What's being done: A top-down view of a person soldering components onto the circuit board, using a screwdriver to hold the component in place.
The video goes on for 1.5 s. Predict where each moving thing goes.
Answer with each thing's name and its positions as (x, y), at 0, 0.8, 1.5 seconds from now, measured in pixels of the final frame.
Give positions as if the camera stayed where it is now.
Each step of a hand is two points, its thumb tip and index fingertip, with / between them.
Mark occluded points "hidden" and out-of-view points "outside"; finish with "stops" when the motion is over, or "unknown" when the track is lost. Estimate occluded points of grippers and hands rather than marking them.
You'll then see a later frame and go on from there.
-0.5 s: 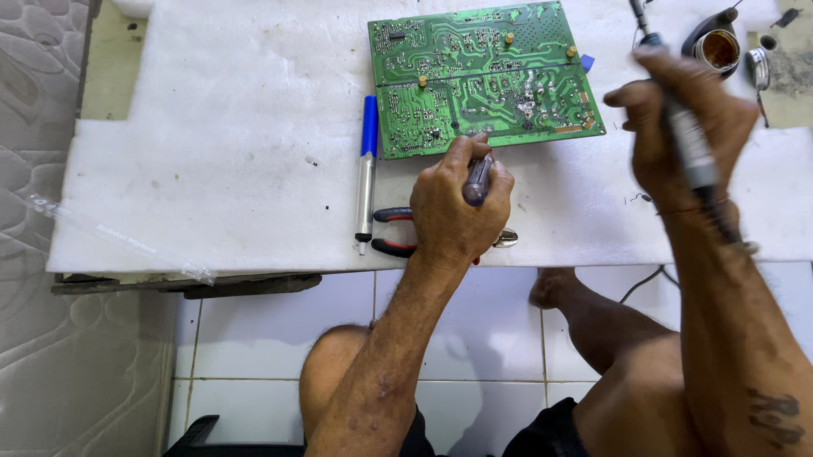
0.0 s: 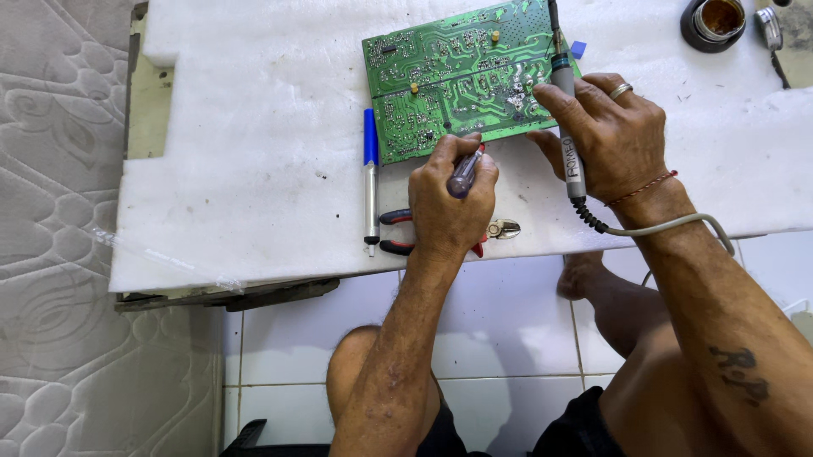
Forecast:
green circuit board: (467, 80) (483, 54) (488, 48)
grey soldering iron: (567, 112) (600, 68) (609, 63)
screwdriver with translucent purple handle: (466, 171) (408, 172) (473, 149)
left hand: (483, 159)/(480, 152) (405, 139)/(417, 143) (500, 149)/(485, 158)
right hand: (521, 125)/(539, 90) (541, 64)/(574, 24) (550, 61)/(586, 16)

